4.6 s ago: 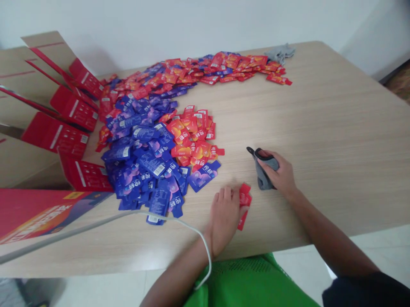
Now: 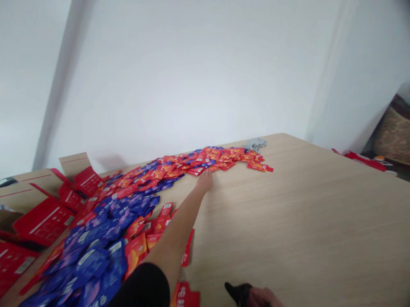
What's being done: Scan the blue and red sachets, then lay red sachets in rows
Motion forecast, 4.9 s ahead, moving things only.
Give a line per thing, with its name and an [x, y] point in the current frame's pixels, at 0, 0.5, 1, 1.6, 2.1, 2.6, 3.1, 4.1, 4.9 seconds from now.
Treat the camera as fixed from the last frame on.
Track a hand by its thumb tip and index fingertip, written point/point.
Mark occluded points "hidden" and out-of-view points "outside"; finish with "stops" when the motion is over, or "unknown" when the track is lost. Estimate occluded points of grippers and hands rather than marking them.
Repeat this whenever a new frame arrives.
red sachet: [211, 169] [210, 171] [215, 184] outside outside hidden hidden hidden hidden
left hand: [214, 183]/[213, 175] [217, 182]/[214, 175] [223, 192]/[218, 185] outside/[234, 303] unknown

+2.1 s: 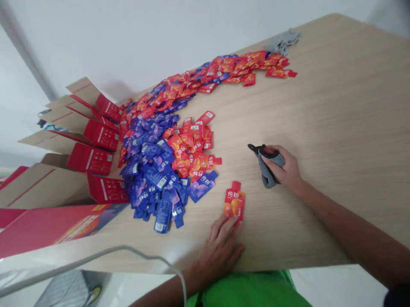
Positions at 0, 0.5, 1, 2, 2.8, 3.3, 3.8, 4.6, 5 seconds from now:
dark sunglasses with grey cloth: [268, 164] [228, 212] [235, 169] [234, 202] [238, 173] [235, 196] [232, 221] [233, 203] [229, 199]
red sachet: [234, 204] [218, 213] stops
left hand: [239, 249]/[241, 224] [237, 247]/[238, 234] [235, 244]/[240, 232] [235, 244]/[240, 232] [234, 243]/[239, 231] [234, 244]/[239, 231] [232, 240]/[235, 239] [234, 242]/[239, 232] [233, 242]/[238, 233]
right hand: [264, 158]/[264, 150] [234, 216]/[221, 209] [238, 174]/[228, 162] [235, 207]/[225, 199] [241, 176]/[232, 167] [237, 200]/[226, 192] [236, 225]/[223, 220] [236, 205]/[225, 198] [235, 203]/[220, 192]

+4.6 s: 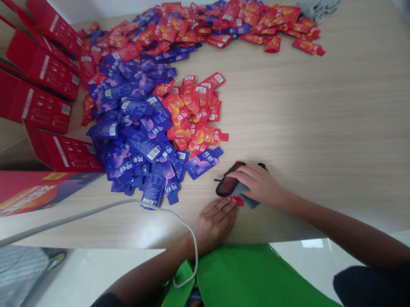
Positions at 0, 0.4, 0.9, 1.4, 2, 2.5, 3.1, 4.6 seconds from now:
dark sunglasses with grey cloth: [236, 182] [241, 178] [244, 151] [274, 150] [273, 150] [277, 149] [247, 172] [252, 167]
red sachet: [236, 196] [236, 196] [236, 196] [238, 186] [252, 188] [248, 183] [240, 187] [240, 187]
left hand: [233, 219]/[240, 210] [233, 219]/[239, 211] [235, 220]/[240, 209] [247, 180]/[239, 164] [259, 192]/[261, 189] [232, 217]/[235, 207] [232, 219]/[237, 208] [235, 217]/[237, 208]
right hand: [238, 184]/[228, 177] [246, 184]/[233, 171] [245, 155]/[237, 144] [270, 146]/[272, 134] [270, 145]/[272, 133] [276, 146]/[277, 132] [247, 175]/[241, 164] [253, 169]/[249, 155]

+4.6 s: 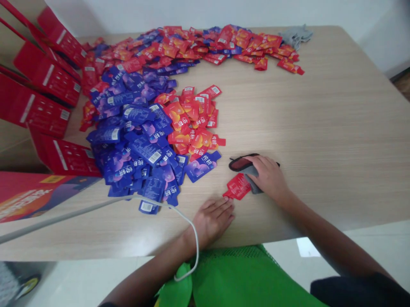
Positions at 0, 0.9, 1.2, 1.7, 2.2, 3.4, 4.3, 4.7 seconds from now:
dark sunglasses with grey cloth: [249, 170] [280, 156] [280, 156] [280, 157] [278, 158] [275, 160] stops
red sachet: [238, 187] [244, 182] [227, 178] [133, 146] [134, 141] [175, 102] [173, 106] [174, 105]
left hand: [234, 218]/[236, 209] [243, 202]/[239, 184] [223, 184]/[218, 165] [136, 151]/[138, 149] [142, 146]/[144, 143] [182, 112]/[185, 109] [182, 121]/[181, 111] [185, 125]/[182, 114]
right hand: [249, 171]/[246, 158] [279, 150]/[283, 141] [279, 150]/[281, 141] [278, 151]/[280, 142] [275, 152]/[277, 144] [273, 154]/[273, 145] stops

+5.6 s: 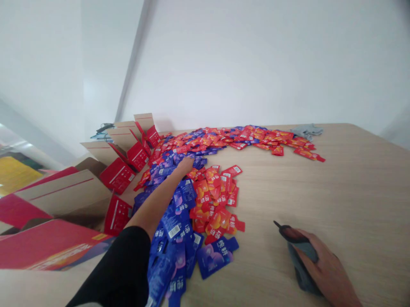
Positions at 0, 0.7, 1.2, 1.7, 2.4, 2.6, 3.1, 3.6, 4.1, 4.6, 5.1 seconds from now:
dark sunglasses with grey cloth: [301, 256] [300, 250] [297, 250] [294, 252] [309, 247] [308, 247] [309, 248] outside [290, 251] [281, 304] outside
right hand: [296, 246]/[293, 232] [298, 250]/[293, 237] [295, 249]/[292, 235] [291, 246]/[289, 233] [304, 240]/[302, 225] [303, 240]/[302, 224] [303, 241]/[303, 226] outside/[277, 293] [295, 262]/[282, 239] outside/[267, 289] outside/[268, 303]

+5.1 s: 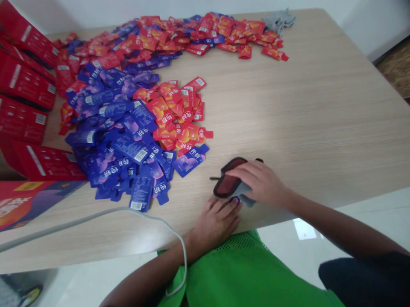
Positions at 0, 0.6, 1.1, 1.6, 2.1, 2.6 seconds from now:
dark sunglasses with grey cloth: [235, 180] [248, 155] [244, 143] [236, 186] [243, 168] [251, 140]
right hand: [240, 182]/[229, 173] [247, 162]/[240, 147] [245, 149]/[239, 138] [237, 188]/[228, 179] [247, 173]/[237, 160] [251, 144]/[247, 131]

